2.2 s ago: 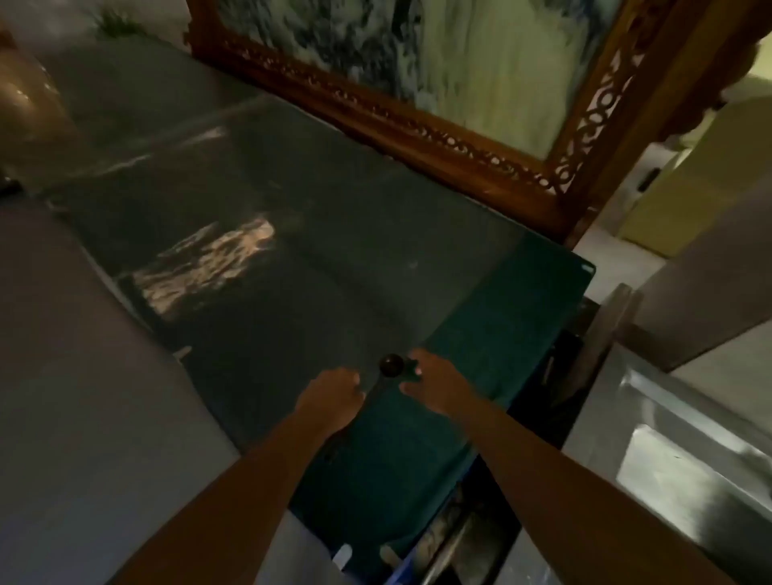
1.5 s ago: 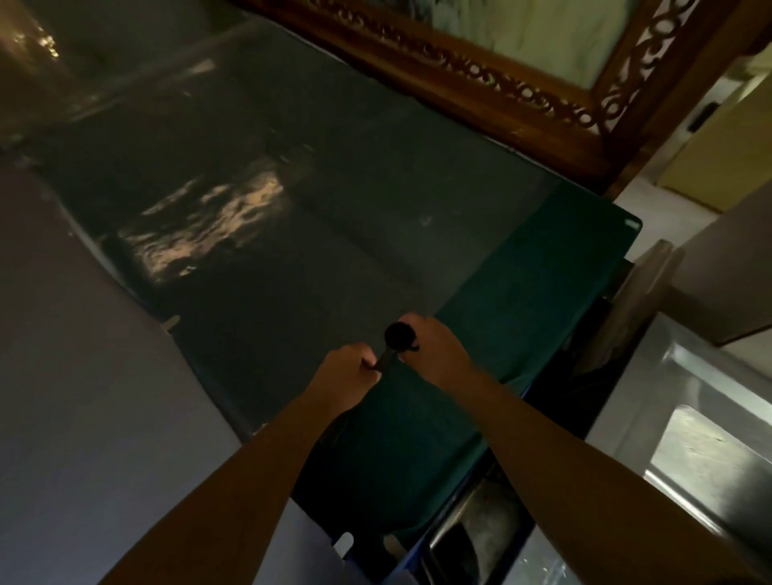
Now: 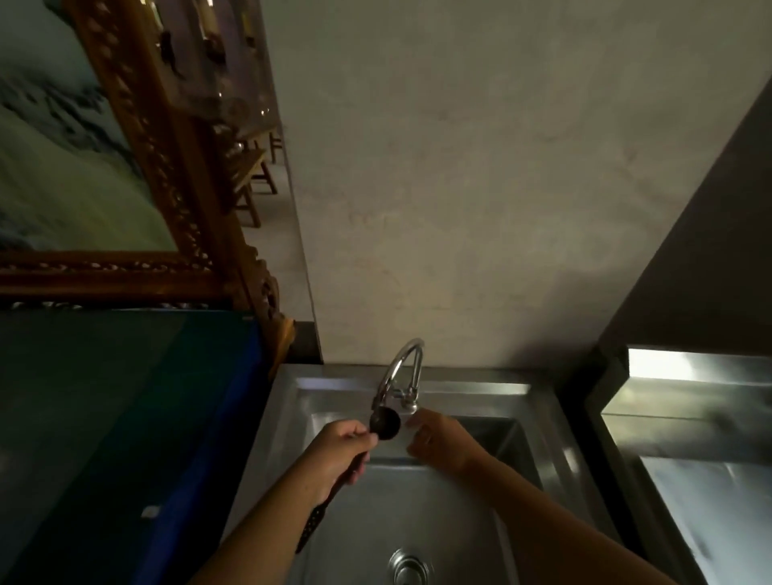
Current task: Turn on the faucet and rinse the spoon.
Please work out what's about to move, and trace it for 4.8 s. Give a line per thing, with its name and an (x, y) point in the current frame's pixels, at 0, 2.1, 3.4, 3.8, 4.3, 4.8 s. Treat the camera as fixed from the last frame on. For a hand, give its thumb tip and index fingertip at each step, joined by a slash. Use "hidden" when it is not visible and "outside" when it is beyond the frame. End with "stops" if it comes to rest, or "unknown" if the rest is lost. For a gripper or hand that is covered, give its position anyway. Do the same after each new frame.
dark long-handled spoon: (350, 469) (356, 456) (369, 450) (379, 423) (371, 436) (355, 479)
chrome faucet handle: (396, 392) (394, 373) stops
left hand: (375, 440)/(373, 447) (374, 429)/(375, 436) (381, 406)/(389, 420) (382, 412)/(392, 430) (364, 442)/(372, 455) (362, 469)/(369, 475)
right hand: (408, 450)/(406, 428) (380, 400)/(375, 407) (384, 401)/(384, 397) (402, 382)/(403, 378) (398, 390)/(390, 387) (375, 437)/(363, 426)

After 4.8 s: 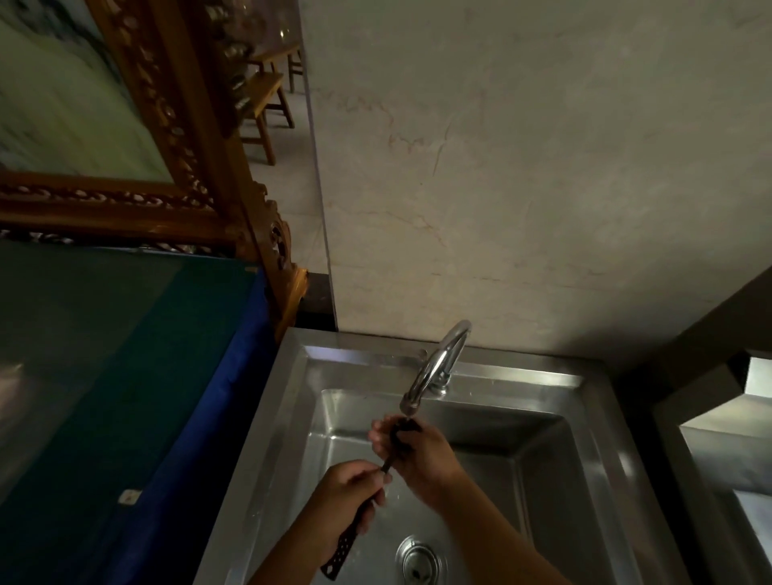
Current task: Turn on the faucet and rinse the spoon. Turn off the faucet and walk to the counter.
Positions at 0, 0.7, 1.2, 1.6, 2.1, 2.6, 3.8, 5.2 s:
dark long-handled spoon: (373, 489) (372, 474) (389, 490) (371, 466) (383, 488) (384, 476) (404, 499) (418, 553)
chrome faucet handle: (423, 357) (423, 357) (423, 357) (423, 357) (423, 357) (425, 354) (427, 385) (427, 385)
left hand: (382, 478)/(391, 486) (374, 474)/(383, 484) (399, 470)/(404, 484) (375, 462)/(385, 468) (392, 474)/(401, 482) (390, 469)/(402, 473) (403, 506)/(409, 512) (410, 554)/(415, 549)
right hand: (399, 435)/(385, 421) (402, 444)/(387, 426) (404, 428)/(399, 420) (412, 426)/(397, 423) (402, 430)/(394, 424) (415, 370)/(420, 350) (475, 455)/(448, 456) (481, 520)/(465, 501)

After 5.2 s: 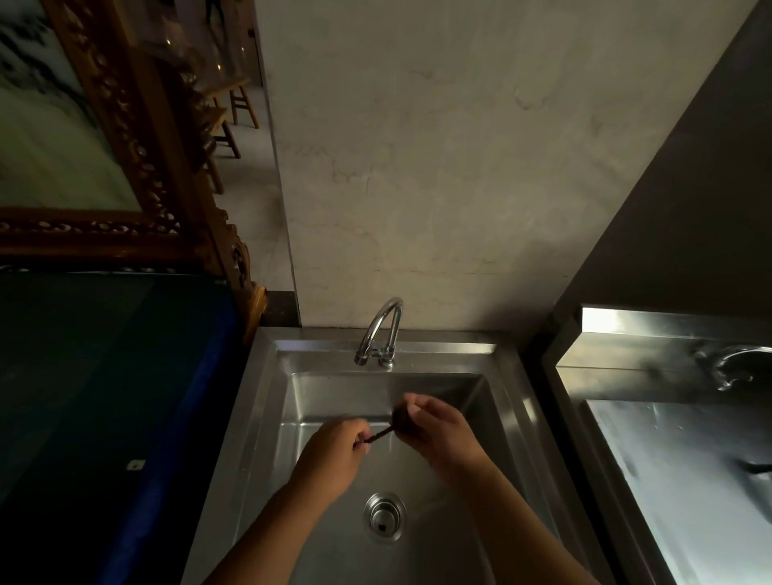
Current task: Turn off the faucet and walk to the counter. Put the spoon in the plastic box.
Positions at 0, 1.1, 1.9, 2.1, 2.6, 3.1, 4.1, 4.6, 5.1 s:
dark long-handled spoon: (372, 439) (298, 495) hidden hidden hidden hidden hidden hidden hidden
left hand: (367, 442)/(370, 439) (285, 497)/(297, 489) unknown
right hand: (409, 410)/(400, 402) (346, 495)/(350, 485) unknown

